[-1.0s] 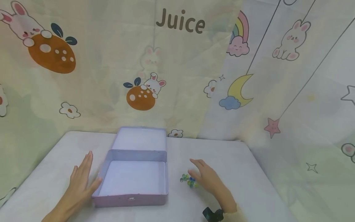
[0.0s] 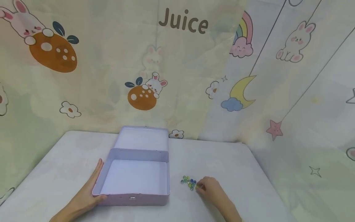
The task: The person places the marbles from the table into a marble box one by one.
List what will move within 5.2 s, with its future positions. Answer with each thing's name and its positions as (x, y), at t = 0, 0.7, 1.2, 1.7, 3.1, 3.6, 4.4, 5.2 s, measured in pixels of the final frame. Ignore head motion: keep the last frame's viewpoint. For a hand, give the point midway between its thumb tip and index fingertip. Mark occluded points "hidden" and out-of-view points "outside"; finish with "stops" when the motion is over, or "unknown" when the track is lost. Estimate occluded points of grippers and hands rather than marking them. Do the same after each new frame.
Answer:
yellow-green glass marble: (197, 187) (198, 186) hidden hidden (202, 172) (201, 167) (193, 158) (182, 157)
left hand: (105, 177) (111, 178) stops
right hand: (198, 191) (200, 190) (203, 188) (203, 182) (201, 173) (200, 169) (192, 160) (180, 160)

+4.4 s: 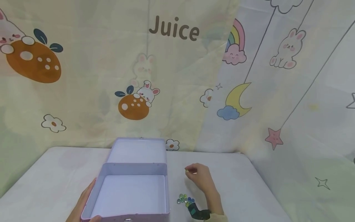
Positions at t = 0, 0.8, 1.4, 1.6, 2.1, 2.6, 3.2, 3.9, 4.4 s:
yellow-green glass marble: (187, 171) (173, 170) (163, 169) (158, 169) (146, 180) (143, 186) (137, 192) (126, 202) (126, 202)
right hand: (187, 173) (174, 173) (164, 174) (159, 174) (150, 183) (149, 188) (147, 190) (172, 170) (194, 180)

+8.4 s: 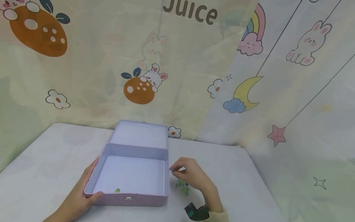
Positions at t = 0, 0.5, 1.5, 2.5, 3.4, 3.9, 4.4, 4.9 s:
teal-blue glass marble: (171, 171) (164, 173) (149, 177) (140, 182) (125, 190) (125, 190) (125, 190) hidden
right hand: (172, 173) (164, 176) (152, 178) (146, 181) (147, 171) (177, 168) (188, 172) (190, 183)

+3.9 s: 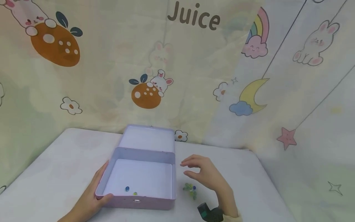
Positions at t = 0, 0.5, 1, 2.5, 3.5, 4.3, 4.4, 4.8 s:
dark blue glass marble: (194, 187) (194, 187) (194, 187) (192, 181) (190, 177) (180, 173) (177, 173) (175, 175)
right hand: (183, 170) (194, 175) (197, 185) (194, 184) (192, 179) (181, 177) (180, 177) (176, 179)

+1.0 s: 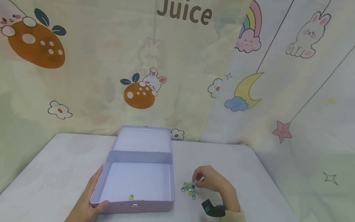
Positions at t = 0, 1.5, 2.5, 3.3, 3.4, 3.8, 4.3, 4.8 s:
dark blue glass marble: (193, 186) (190, 181) (188, 177) (177, 175) (175, 175) (172, 177) (165, 178) (157, 176)
right hand: (195, 185) (192, 183) (190, 179) (179, 178) (178, 178) (173, 181) (169, 181) (162, 178)

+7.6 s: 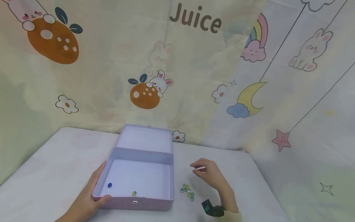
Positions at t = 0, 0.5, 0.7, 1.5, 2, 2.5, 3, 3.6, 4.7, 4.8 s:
green glass marble: (187, 186) (187, 186) (187, 186) (187, 186) (187, 183) (188, 181) (188, 180) (188, 181) (186, 179) (185, 178)
right hand: (193, 171) (193, 176) (190, 179) (188, 184) (187, 184) (189, 183) (190, 183) (189, 182) stops

